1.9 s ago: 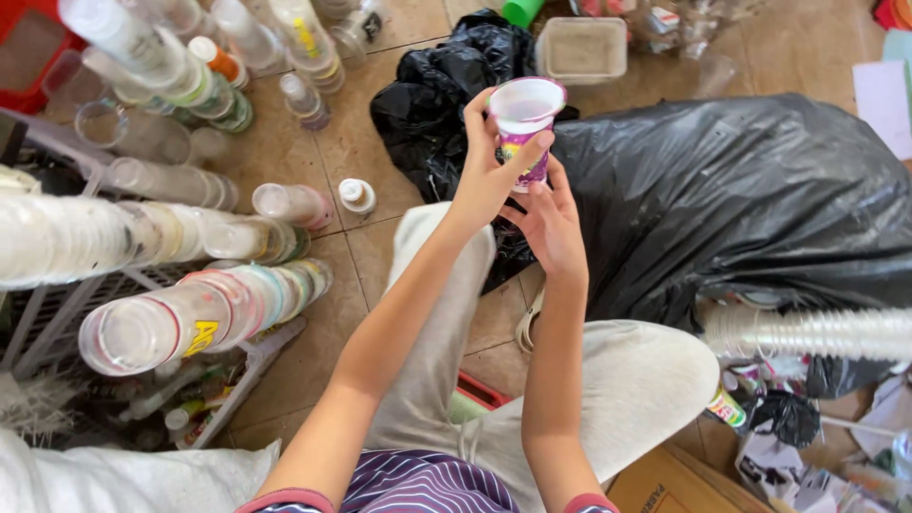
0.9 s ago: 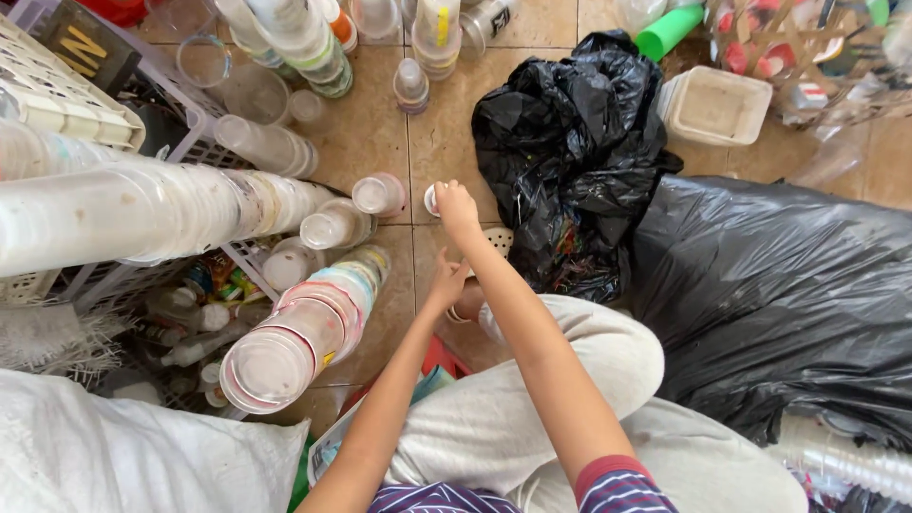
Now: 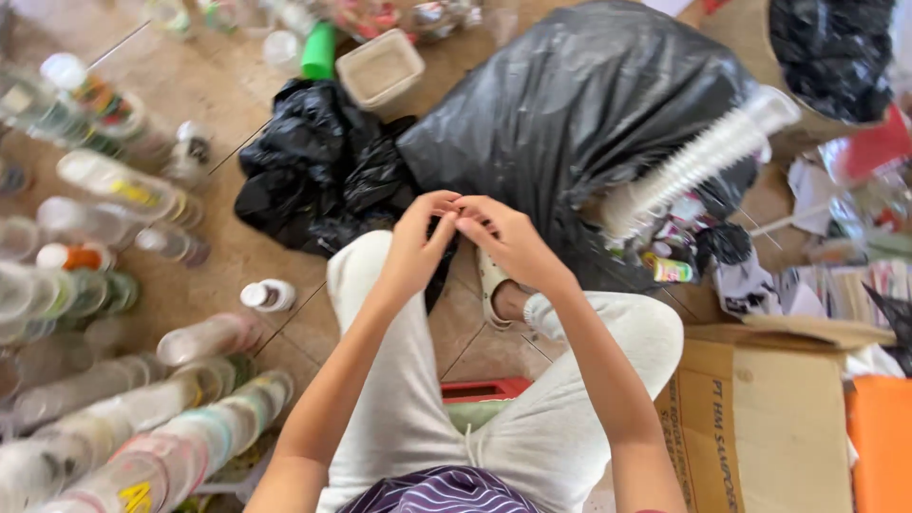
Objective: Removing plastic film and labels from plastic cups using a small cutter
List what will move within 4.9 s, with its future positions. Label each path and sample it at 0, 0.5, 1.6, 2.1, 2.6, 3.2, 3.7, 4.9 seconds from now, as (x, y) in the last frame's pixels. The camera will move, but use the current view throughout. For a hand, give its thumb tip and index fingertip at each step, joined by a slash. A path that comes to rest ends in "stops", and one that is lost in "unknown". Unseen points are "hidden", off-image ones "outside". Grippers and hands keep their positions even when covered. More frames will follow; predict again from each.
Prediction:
large full black garbage bag: (591, 121) (637, 136) (695, 169) (711, 180) (710, 187) (717, 186) (710, 193) (711, 177)
left hand: (453, 216)/(459, 196) (619, 274)/(615, 258) (611, 270)/(594, 264) (607, 277)/(598, 267) (603, 291)/(604, 284) (617, 292)/(612, 285) (616, 293)/(611, 286) (549, 254)/(563, 212)
right hand: (462, 223)/(455, 203) (620, 257)/(615, 258) (634, 281)/(633, 274) (632, 284)/(633, 279) (671, 249)/(683, 249) (641, 228)/(642, 229) (598, 275)/(599, 274) (594, 237)/(599, 202)

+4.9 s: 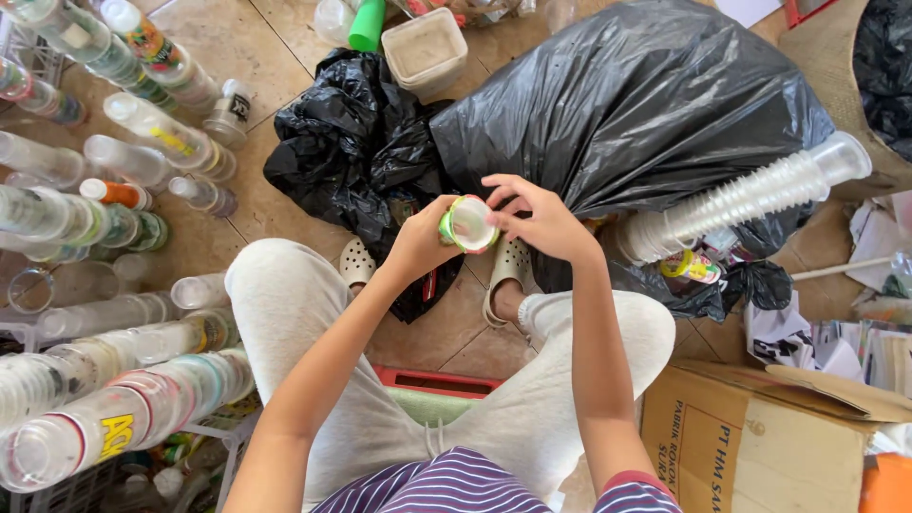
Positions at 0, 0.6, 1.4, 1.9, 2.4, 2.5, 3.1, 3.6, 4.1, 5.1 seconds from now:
green and red labelled plastic cup: (467, 225) (442, 236) (445, 237) (437, 213) (437, 196) (440, 200) (414, 192) (383, 189) (407, 189) (421, 203)
red utility cutter: (429, 286) (429, 286) (429, 286) (429, 286) (419, 284) (417, 283) (406, 280) (444, 217) (483, 262) (434, 307)
left hand: (468, 245)/(462, 201) (447, 259)/(447, 223) (454, 256)/(445, 226) (449, 234)/(431, 202) (457, 210)/(428, 186) (459, 214)/(432, 189) (430, 206)/(405, 181) (406, 210)/(373, 171) (419, 205)/(386, 164) (443, 211)/(405, 162)
right hand: (487, 219)/(486, 181) (444, 263)/(430, 219) (458, 261)/(429, 232) (441, 245)/(447, 245) (418, 255)/(429, 254) (416, 254)/(428, 253) (416, 251)/(431, 245) (469, 211)/(476, 205) (512, 194)/(497, 167) (464, 261)/(459, 216)

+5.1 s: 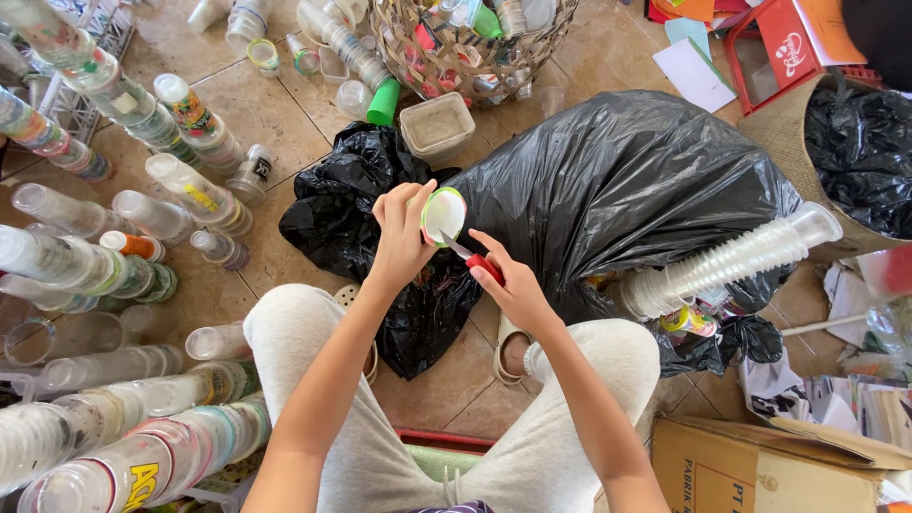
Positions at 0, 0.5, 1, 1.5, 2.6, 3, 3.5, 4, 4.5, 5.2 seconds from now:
green and red labelled plastic cup: (442, 217) (439, 241) (441, 242) (442, 248) (442, 249) (446, 236) (462, 276) (466, 276) (459, 249) (457, 261)
red utility cutter: (479, 264) (485, 258) (493, 254) (491, 261) (504, 246) (531, 236) (530, 234) (523, 236) (529, 216) (515, 218)
left hand: (460, 227)/(432, 179) (452, 230)/(444, 211) (451, 241)/(447, 217) (456, 253)/(450, 224) (452, 279)/(455, 230) (454, 257)/(438, 205) (465, 303)/(470, 259) (472, 303)/(475, 261) (467, 277)/(468, 226) (459, 286)/(465, 238)
right hand: (475, 273)/(473, 233) (472, 269)/(466, 238) (476, 269)/(471, 238) (477, 277)/(468, 248) (486, 266)/(481, 238) (538, 227)/(500, 245) (469, 256)/(482, 239) (476, 251)/(490, 238) (487, 222)/(500, 217) (474, 238)/(490, 225)

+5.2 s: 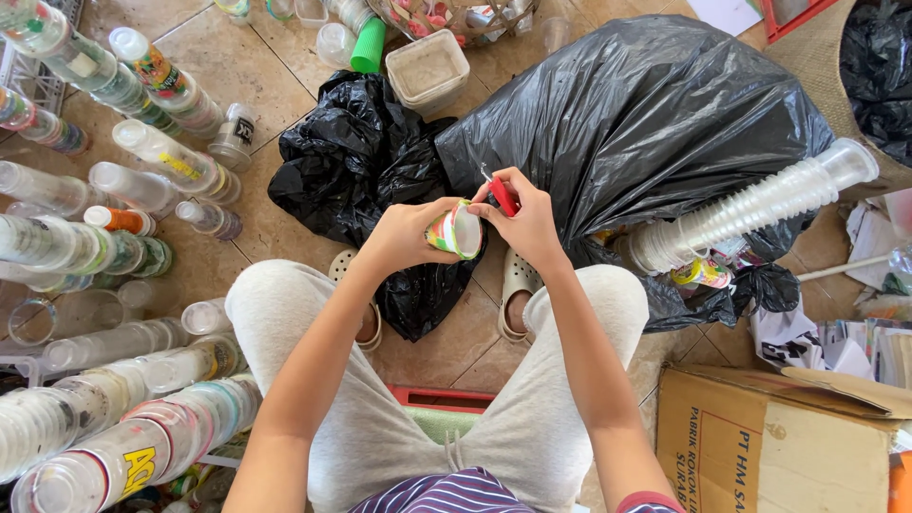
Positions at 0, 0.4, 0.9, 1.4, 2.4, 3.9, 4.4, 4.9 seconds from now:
green and red labelled plastic cup: (453, 231) (454, 229) (456, 150) (431, 197) (419, 198) (404, 185) stops
red utility cutter: (500, 194) (504, 196) (519, 200) (510, 203) (476, 199) stops
left hand: (457, 257)/(461, 206) (459, 252)/(460, 202) (420, 177)/(434, 168) (465, 228)/(443, 179) (451, 202)/(420, 174) (451, 210)/(406, 170) (453, 217)/(419, 176) (450, 224)/(425, 188)
right hand: (471, 205)/(487, 190) (475, 205)/(491, 192) (485, 194)/(506, 195) (486, 191)/(497, 191) (472, 202)/(469, 186) (469, 211)/(464, 195) (470, 211)/(467, 192) (472, 206)/(469, 189)

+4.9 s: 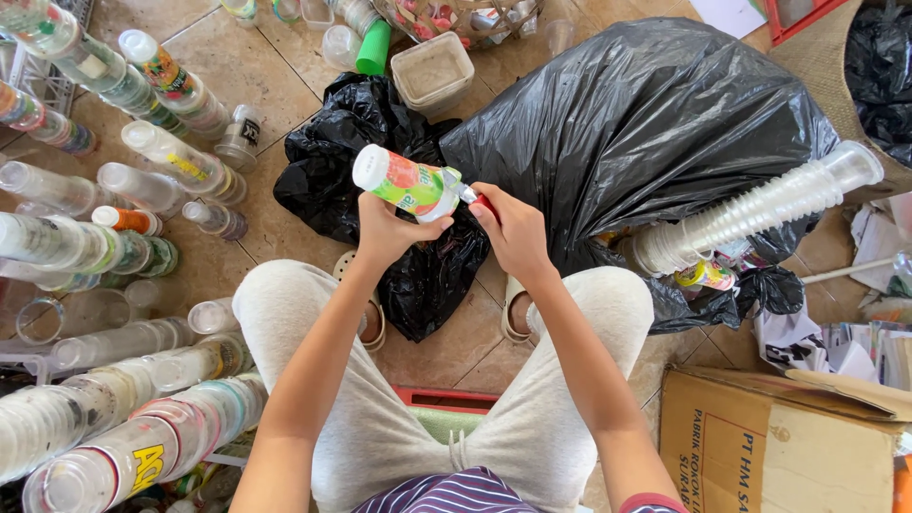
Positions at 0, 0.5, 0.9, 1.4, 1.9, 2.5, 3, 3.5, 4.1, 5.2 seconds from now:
green and red labelled plastic cup: (406, 182) (399, 185) (394, 185) (393, 190) (408, 201) (414, 190) (442, 189) (417, 179) (413, 176) (435, 199)
red utility cutter: (477, 201) (475, 202) (472, 208) (473, 208) (478, 207) (497, 203) (513, 200) (501, 205) (480, 211) (501, 204)
left hand: (452, 225)/(426, 189) (446, 225)/(407, 168) (437, 215)/(393, 165) (438, 221)/(395, 168) (448, 241)/(415, 181) (443, 237)/(413, 161) (454, 237)/(427, 155) (457, 217)/(421, 162) (461, 222)/(432, 183) (472, 248)/(447, 186)
right hand: (473, 207)/(470, 190) (478, 208)/(468, 196) (475, 215)/(461, 201) (478, 213)/(466, 200) (483, 212)/(466, 199) (493, 201)/(474, 193) (476, 195)/(480, 196) (472, 212)/(472, 211) (469, 233)/(481, 211) (495, 226)/(501, 205)

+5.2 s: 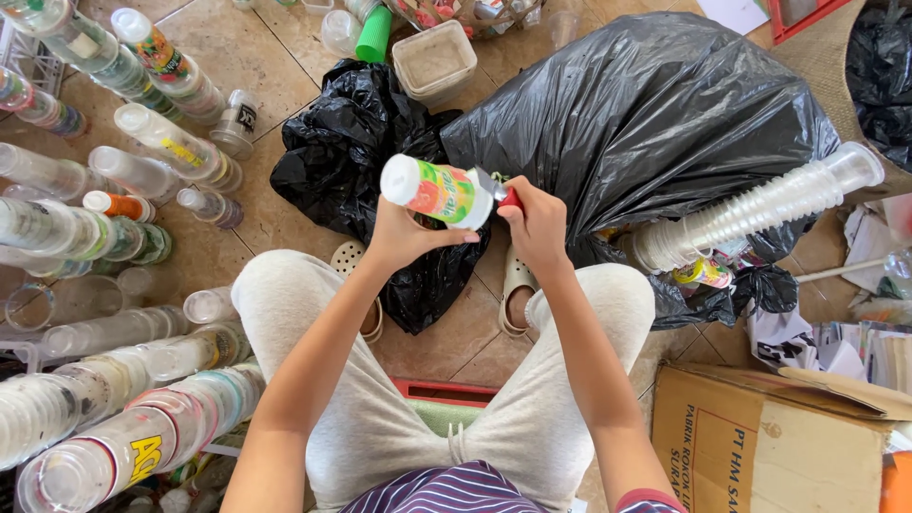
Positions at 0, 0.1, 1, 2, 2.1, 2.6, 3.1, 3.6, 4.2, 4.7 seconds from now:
green and red labelled plastic cup: (437, 191) (442, 195) (429, 195) (413, 169) (412, 170) (424, 185) (435, 193) (438, 190) (433, 189) (447, 166)
red utility cutter: (504, 197) (506, 197) (495, 203) (484, 192) (483, 192) (489, 185) (508, 192) (511, 186) (504, 174) (517, 178)
left hand: (474, 241)/(449, 178) (474, 244)/(456, 186) (461, 230)/(440, 173) (443, 215)/(418, 157) (442, 219)/(420, 162) (450, 237)/(434, 176) (451, 216)/(441, 158) (441, 201)/(440, 158) (439, 205)/(435, 158) (441, 196)/(430, 131)
right hand: (499, 219)/(504, 198) (500, 220)/(505, 196) (496, 220)/(497, 207) (479, 206)/(486, 204) (478, 205)/(487, 205) (487, 196)/(489, 201) (465, 199)/(475, 181) (471, 188)/(473, 187) (471, 180)/(473, 166) (473, 181)/(481, 167)

